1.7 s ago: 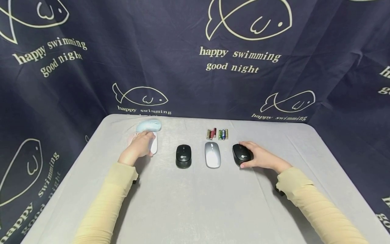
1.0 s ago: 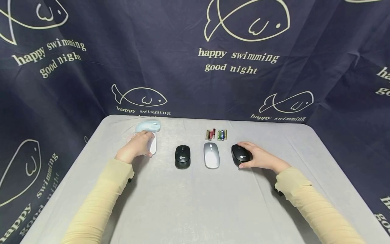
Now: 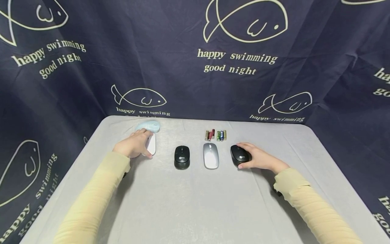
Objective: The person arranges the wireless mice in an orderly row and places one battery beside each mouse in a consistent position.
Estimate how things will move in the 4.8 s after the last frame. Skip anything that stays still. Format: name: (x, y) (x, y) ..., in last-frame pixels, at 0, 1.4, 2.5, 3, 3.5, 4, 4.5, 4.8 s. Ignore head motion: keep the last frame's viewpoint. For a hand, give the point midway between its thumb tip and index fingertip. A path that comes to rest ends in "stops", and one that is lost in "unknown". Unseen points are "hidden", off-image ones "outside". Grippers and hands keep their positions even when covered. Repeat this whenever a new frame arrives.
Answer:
white wireless mouse: (151, 144) (152, 146) (153, 147) (153, 147) (153, 149) (156, 154) (161, 161) (166, 168)
left hand: (155, 145) (161, 136) (161, 137) (161, 137) (161, 138) (165, 143) (172, 150) (176, 157)

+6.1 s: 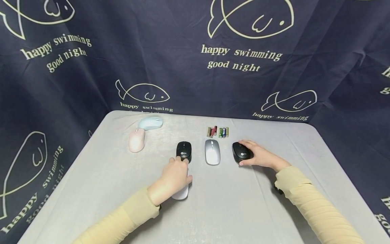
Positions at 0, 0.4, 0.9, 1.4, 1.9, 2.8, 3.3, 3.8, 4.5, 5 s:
left hand: (193, 170) (194, 172) (194, 173) (195, 173) (193, 175) (176, 151) (164, 140) (155, 134) (144, 132) (143, 132)

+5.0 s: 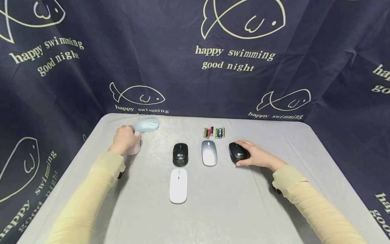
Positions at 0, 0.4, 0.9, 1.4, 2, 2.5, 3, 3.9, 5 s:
pink wireless mouse: (133, 143) (133, 143) (133, 143) (133, 143) (134, 144) (137, 144) (141, 144) (153, 146) (173, 154)
left hand: (139, 134) (139, 135) (139, 134) (139, 135) (139, 136) (141, 135) (146, 134) (162, 135) (184, 144)

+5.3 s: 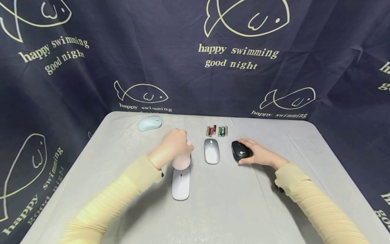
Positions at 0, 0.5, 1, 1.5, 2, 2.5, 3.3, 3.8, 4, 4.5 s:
pink wireless mouse: (182, 156) (191, 163) (200, 171) (204, 177) (205, 181) stops
left hand: (192, 144) (203, 151) (211, 161) (216, 167) (217, 170) (217, 171) (217, 171) (215, 180) (213, 183) (214, 185)

